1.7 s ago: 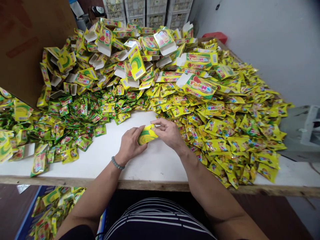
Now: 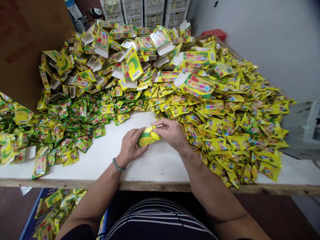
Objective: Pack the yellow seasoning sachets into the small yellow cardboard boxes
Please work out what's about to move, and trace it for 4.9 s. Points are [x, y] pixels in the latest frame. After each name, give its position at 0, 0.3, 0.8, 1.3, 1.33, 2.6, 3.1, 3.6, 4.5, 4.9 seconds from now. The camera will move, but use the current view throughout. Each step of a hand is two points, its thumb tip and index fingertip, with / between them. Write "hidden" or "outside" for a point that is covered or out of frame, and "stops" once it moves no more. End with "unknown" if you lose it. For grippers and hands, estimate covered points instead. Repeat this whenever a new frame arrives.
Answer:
left hand: [147, 144]/[146, 129] [147, 144]/[146, 129] [147, 143]/[146, 129] [149, 144]/[147, 130] [149, 144]/[147, 130] [143, 139]/[144, 123] [143, 140]/[144, 123] [143, 140]/[143, 123] stops
right hand: [152, 130]/[152, 126] [153, 130]/[151, 127] [152, 127]/[151, 126] [154, 127]/[153, 126] [154, 128]/[154, 127] [147, 130]/[147, 120] stops

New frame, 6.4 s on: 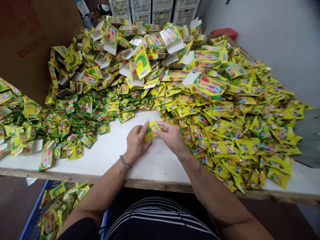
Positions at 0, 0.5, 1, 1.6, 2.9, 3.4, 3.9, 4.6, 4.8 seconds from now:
small yellow cardboard box: [151, 131] [149, 130] [147, 131] [147, 131] [137, 157] stops
bunch of yellow-green seasoning sachets: hidden hidden hidden hidden [140, 124] [148, 128] [147, 130] [143, 133] [143, 132]
left hand: [148, 138]/[149, 120] [148, 136]/[145, 118] [149, 136]/[143, 118] [150, 137]/[145, 118] [127, 137]/[126, 139] [132, 117]/[129, 119] [134, 129]/[127, 121] [136, 133]/[139, 131] [142, 134]/[141, 129]
right hand: [152, 130]/[152, 122] [153, 128]/[151, 120] [149, 132]/[147, 121] [152, 126]/[151, 121] [140, 127]/[135, 124] [150, 125]/[152, 125] [147, 126]/[149, 121] [143, 130]/[146, 127] [142, 130]/[146, 128]

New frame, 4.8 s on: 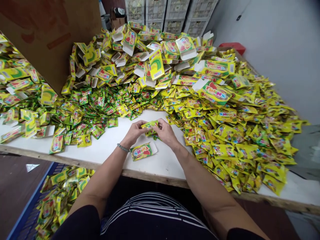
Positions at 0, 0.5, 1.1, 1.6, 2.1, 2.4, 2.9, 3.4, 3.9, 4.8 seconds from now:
small yellow cardboard box: [142, 151] [141, 152] [143, 130] [146, 130] [147, 133] [147, 132] [145, 132] [145, 131] [145, 132] [142, 125]
bunch of yellow-green seasoning sachets: [150, 128] [153, 131] [158, 121] [162, 123] [158, 122] [156, 122] hidden hidden hidden hidden
left hand: [150, 129]/[149, 125] [149, 148]/[142, 140] [148, 126]/[142, 126] [149, 126]/[144, 126] [154, 133]/[152, 128] [153, 131]/[150, 125] [152, 129]/[148, 124] [150, 126]/[147, 123] [151, 129]/[147, 122] [147, 121]/[140, 113]
right hand: [150, 126]/[153, 125] [151, 131]/[154, 131] [159, 120]/[162, 119] [160, 124]/[161, 123] [155, 124]/[157, 120] [155, 121]/[154, 122] [151, 124]/[149, 125] [148, 126]/[150, 122] [147, 128]/[146, 124] [147, 124]/[149, 116]

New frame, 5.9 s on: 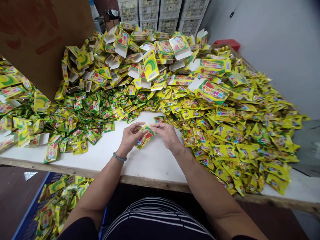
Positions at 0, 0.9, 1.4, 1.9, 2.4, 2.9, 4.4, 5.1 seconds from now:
small yellow cardboard box: [144, 137] [142, 154] [142, 166] stops
bunch of yellow-green seasoning sachets: hidden hidden [151, 126] [154, 128] [148, 136] [147, 135] [155, 130] [157, 123]
left hand: [148, 131]/[145, 124] [153, 149]/[151, 143] [120, 116]/[118, 111] [146, 131]/[139, 127] [144, 141]/[145, 136] [146, 132]/[140, 131] [117, 76]/[111, 73] [125, 109]/[125, 107]
right hand: [149, 127]/[148, 127] [153, 123]/[149, 123] [152, 127]/[148, 127] [151, 126]/[152, 125] [151, 137]/[147, 134] [144, 137]/[148, 135] [152, 127]/[153, 129] [154, 124]/[159, 126]

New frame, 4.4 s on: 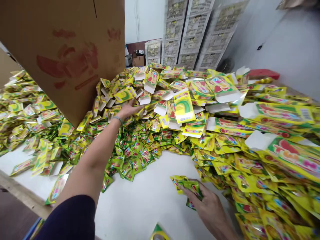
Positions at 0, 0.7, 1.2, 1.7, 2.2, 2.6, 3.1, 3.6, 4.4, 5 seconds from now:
bunch of yellow-green seasoning sachets: [187, 189] [190, 179] [214, 200] [209, 202] [204, 204] [196, 213] outside outside outside hidden
small yellow box with green swirl: hidden [154, 155] [168, 170] [154, 162] [150, 162] stops
small yellow cardboard box: hidden [152, 218] [152, 218] [152, 218] [159, 209] [157, 213] outside outside outside outside
left hand: [142, 108]/[136, 103] [147, 150]/[148, 146] [163, 171]/[157, 165] [166, 180]/[161, 179] [180, 236]/[170, 208] [168, 234]/[160, 214] outside/[173, 239] outside outside outside
right hand: [183, 185]/[183, 184] [188, 181]/[193, 184] [208, 213]/[194, 184] [190, 210]/[182, 204] [195, 206]/[200, 205] [189, 225]/[198, 218] outside outside outside outside

